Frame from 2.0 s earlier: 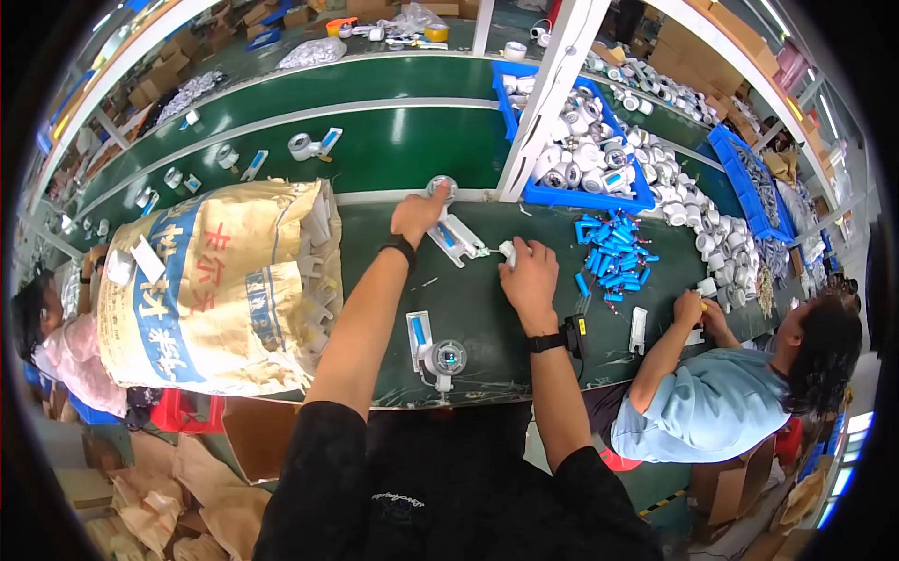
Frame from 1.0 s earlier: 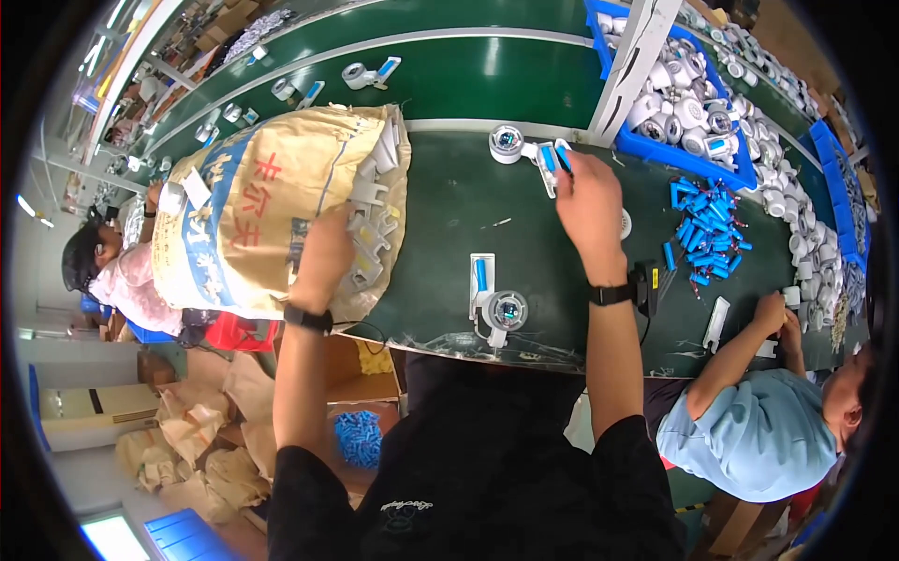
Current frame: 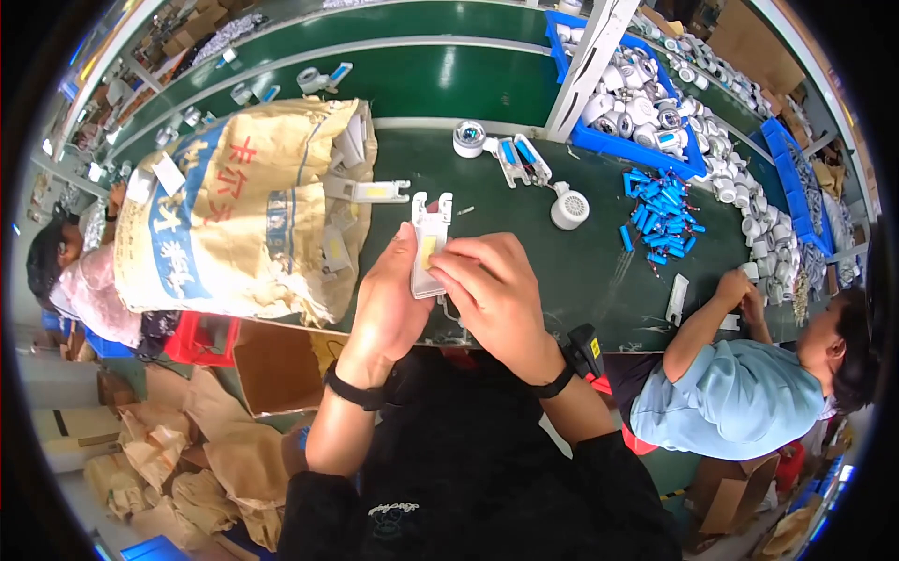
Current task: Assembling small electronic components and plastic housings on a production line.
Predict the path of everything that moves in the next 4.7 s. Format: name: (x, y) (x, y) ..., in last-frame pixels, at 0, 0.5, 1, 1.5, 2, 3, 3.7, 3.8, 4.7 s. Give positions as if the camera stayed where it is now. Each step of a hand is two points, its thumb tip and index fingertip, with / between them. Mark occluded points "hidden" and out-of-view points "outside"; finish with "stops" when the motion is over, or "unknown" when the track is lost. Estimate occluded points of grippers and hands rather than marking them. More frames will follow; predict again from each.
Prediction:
white plastic handle shell: (430, 245) (445, 274) (442, 275) (617, 292) (618, 297) (603, 289) (640, 298) (641, 298) (655, 326)
bunch of yellow backing strips: hidden hidden hidden hidden hidden hidden (641, 303) (644, 303) (596, 334)
left hand: (398, 224)/(439, 214) (420, 260)/(458, 255) (423, 261)/(460, 257) (608, 272)/(622, 280) (604, 278)/(618, 273) (590, 273)/(606, 266) (640, 265)/(651, 287) (641, 266)/(651, 283) (385, 187)/(389, 164)
right hand: (442, 276)/(440, 261) (460, 300)/(453, 293) (459, 302)/(453, 290) (646, 326)/(648, 324) (610, 320)/(622, 304) (594, 314)/(601, 303) (648, 308)/(647, 307) (649, 308)/(649, 307) (595, 314)/(591, 328)

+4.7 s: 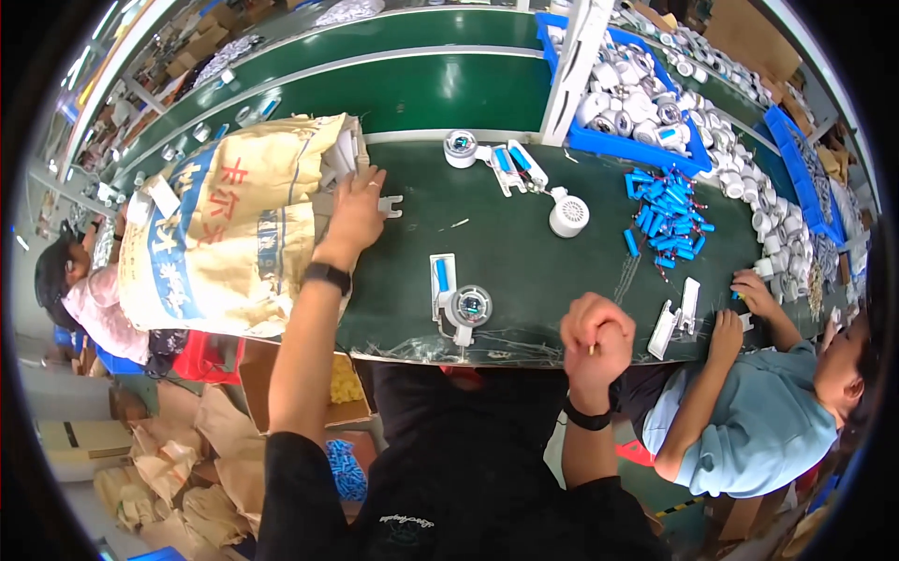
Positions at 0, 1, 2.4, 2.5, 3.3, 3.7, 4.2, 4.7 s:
open-faced white fan head with wired battery handle: (464, 303) (464, 303) (464, 303) (464, 303) (464, 303) (465, 306) (489, 230) (492, 216)
white plastic handle shell: (368, 206) (430, 269) (600, 320) (605, 323) (634, 308) stops
bunch of yellow backing strips: (594, 348) hidden (594, 424) (607, 428) (560, 357) hidden hidden hidden
left hand: (379, 202)/(382, 178) (398, 234)/(450, 249) (610, 290)/(602, 298) (614, 297)/(609, 299) (419, 278)/(425, 246) (420, 288)/(458, 271) (430, 259)/(430, 233) (325, 256)/(314, 249)
right hand: (593, 327)/(589, 342) (443, 302)/(436, 288) (598, 411)/(600, 413) (615, 406)/(609, 413) (579, 306)/(565, 344) (525, 317)/(515, 306) (496, 243)/(517, 221) (445, 219)/(439, 248)

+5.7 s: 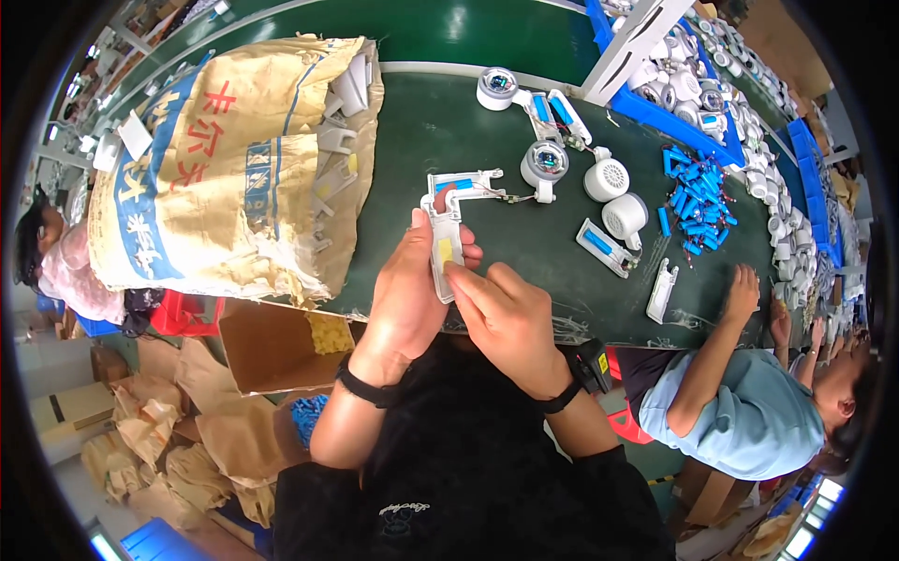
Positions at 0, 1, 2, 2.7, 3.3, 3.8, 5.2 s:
white plastic handle shell: (445, 250) (696, 303) (698, 320) stops
white plastic handle shell: hidden hidden (328, 123) (473, 254) (461, 263) (689, 276) (691, 287)
bunch of yellow backing strips: hidden (671, 414) hidden hidden (527, 282) hidden hidden
left hand: (411, 214)/(460, 208) (699, 274)/(694, 280) (318, 141)/(317, 109) (448, 220)/(475, 185) (446, 227)/(467, 207) (686, 234)/(682, 237) (310, 175)/(323, 150)
right hand: (457, 287)/(452, 269) (647, 384)/(664, 383) (574, 290)/(545, 335) (477, 295)/(476, 273) (538, 299)/(544, 291) (526, 426)/(510, 439) (441, 399)/(426, 384)

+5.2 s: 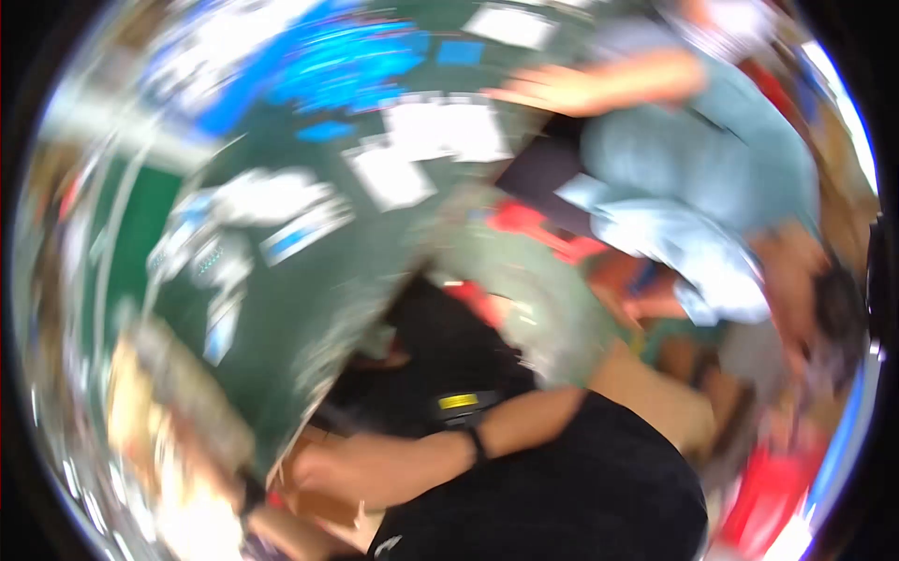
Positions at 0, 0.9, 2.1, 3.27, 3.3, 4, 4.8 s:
white plastic handle shell: hidden (175, 405) (241, 402) (324, 194) (366, 154) (459, 60) (459, 60)
bunch of yellow backing strips: hidden hidden hidden (391, 276) (416, 267) hidden hidden
left hand: (195, 413)/(185, 392) (165, 389)/(163, 379) (206, 404)/(218, 359) (284, 158)/(327, 140) (324, 116)/(367, 105) (301, 177)/(299, 150) (180, 386)/(171, 392)
right hand: (315, 490)/(307, 483) (263, 404)/(247, 398) (262, 403)/(241, 405) (417, 278)/(408, 273) (438, 280)/(433, 273) (462, 261)/(466, 276) (243, 374)/(228, 355)

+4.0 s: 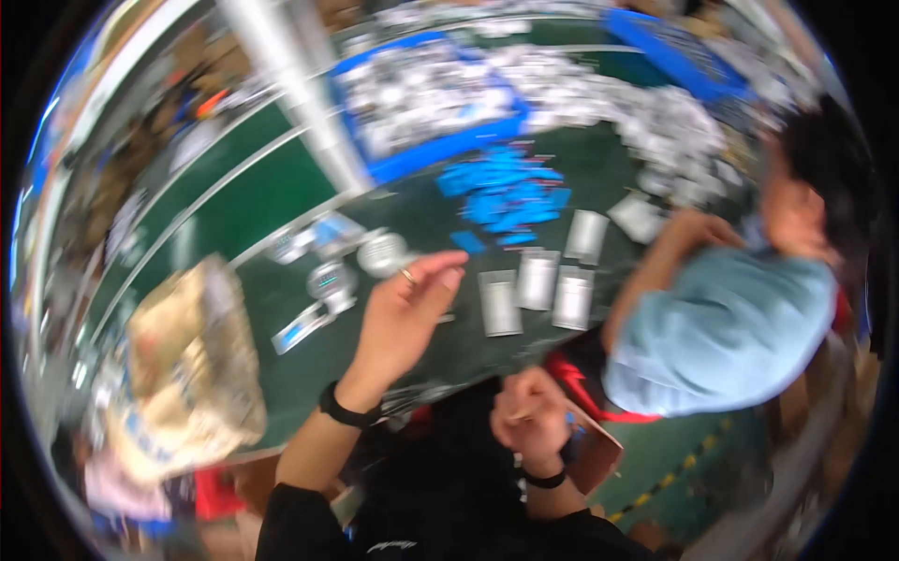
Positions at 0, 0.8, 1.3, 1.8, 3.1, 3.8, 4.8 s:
white plastic handle shell: hidden (224, 334) (224, 359) (261, 370) (382, 347) hidden hidden
yellow backing strip: hidden hidden (234, 357) (275, 368) hidden (463, 421) (373, 354)
left hand: (454, 279)/(458, 255) (236, 333)/(222, 329) (190, 338)/(213, 334) (220, 351)/(255, 341) (351, 300)/(390, 306) (413, 306)/(409, 278) (268, 364)/(273, 349)
right hand: (524, 388)/(520, 398) (323, 371)/(315, 349) (279, 366)/(258, 353) (286, 388)/(270, 380) (392, 427)/(403, 434) (481, 392)/(475, 424) (349, 399)/(336, 383)

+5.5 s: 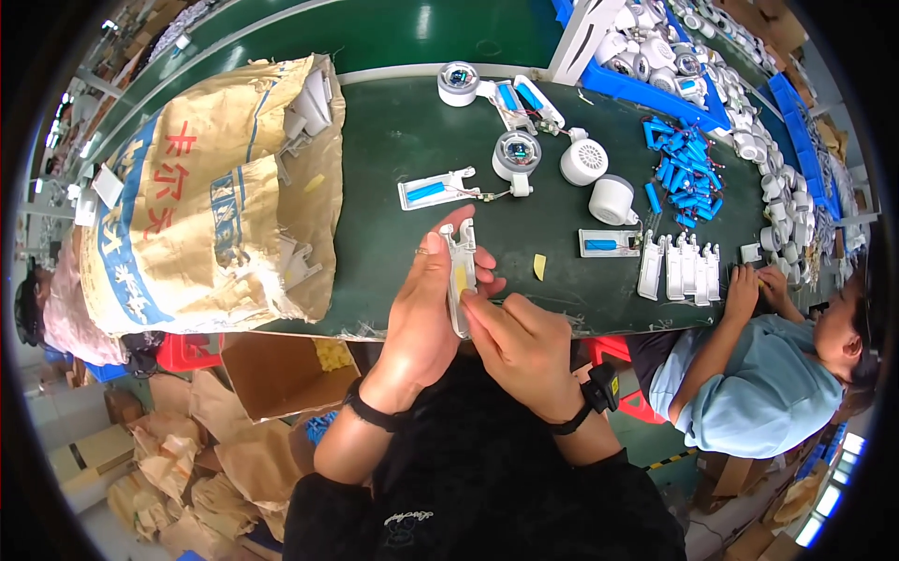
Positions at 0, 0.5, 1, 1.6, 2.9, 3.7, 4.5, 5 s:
white plastic handle shell: (461, 278) (459, 279) (461, 278) (580, 297) (587, 286) hidden hidden hidden
left hand: (426, 231)/(469, 214) (424, 236)/(466, 215) (427, 235)/(466, 216) (598, 278)/(584, 285) (574, 319)/(582, 282) (444, 217)/(423, 174) (294, 413)/(281, 405) (331, 374)/(324, 355)
right hand: (472, 314)/(467, 297) (472, 309)/(467, 296) (475, 310)/(472, 301) (616, 372)/(608, 374) (643, 400)/(612, 410) (687, 242)/(632, 250) (321, 394)/(329, 392) (342, 311)/(343, 332)

